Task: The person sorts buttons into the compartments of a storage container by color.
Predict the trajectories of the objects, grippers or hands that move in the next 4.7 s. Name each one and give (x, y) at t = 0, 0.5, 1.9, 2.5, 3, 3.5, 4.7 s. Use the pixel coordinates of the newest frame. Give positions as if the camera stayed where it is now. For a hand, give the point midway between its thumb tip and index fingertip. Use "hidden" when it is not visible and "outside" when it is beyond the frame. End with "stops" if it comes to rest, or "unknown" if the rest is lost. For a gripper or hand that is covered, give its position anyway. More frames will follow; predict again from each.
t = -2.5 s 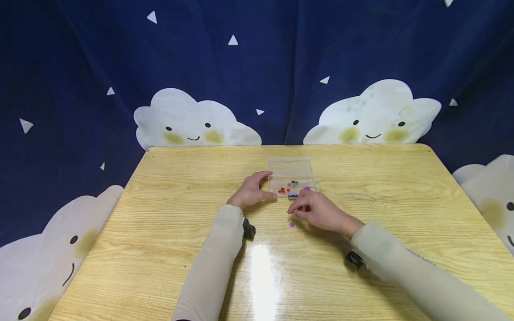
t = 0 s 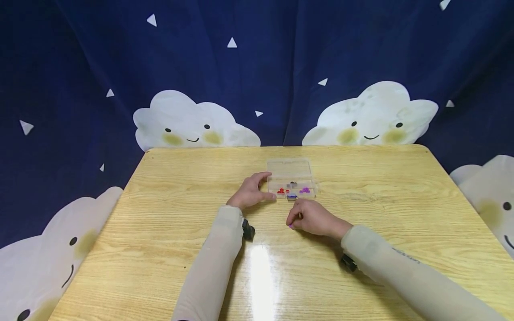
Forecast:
small purple button: (290, 226) hidden hidden hidden (302, 191) (307, 186) hidden
right hand: (291, 226) (293, 227) (293, 222) (303, 200) (309, 191) (313, 184) (309, 184)

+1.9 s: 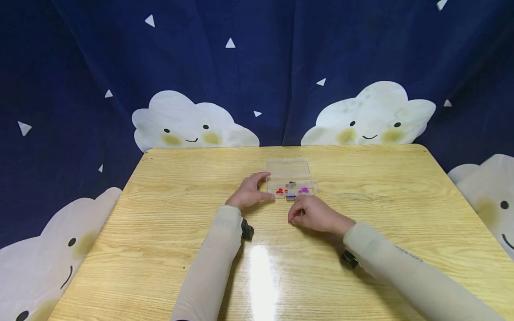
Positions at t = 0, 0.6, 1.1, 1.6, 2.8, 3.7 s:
right hand: (292, 222) (302, 200) (308, 191) (312, 184) (308, 184) (308, 187)

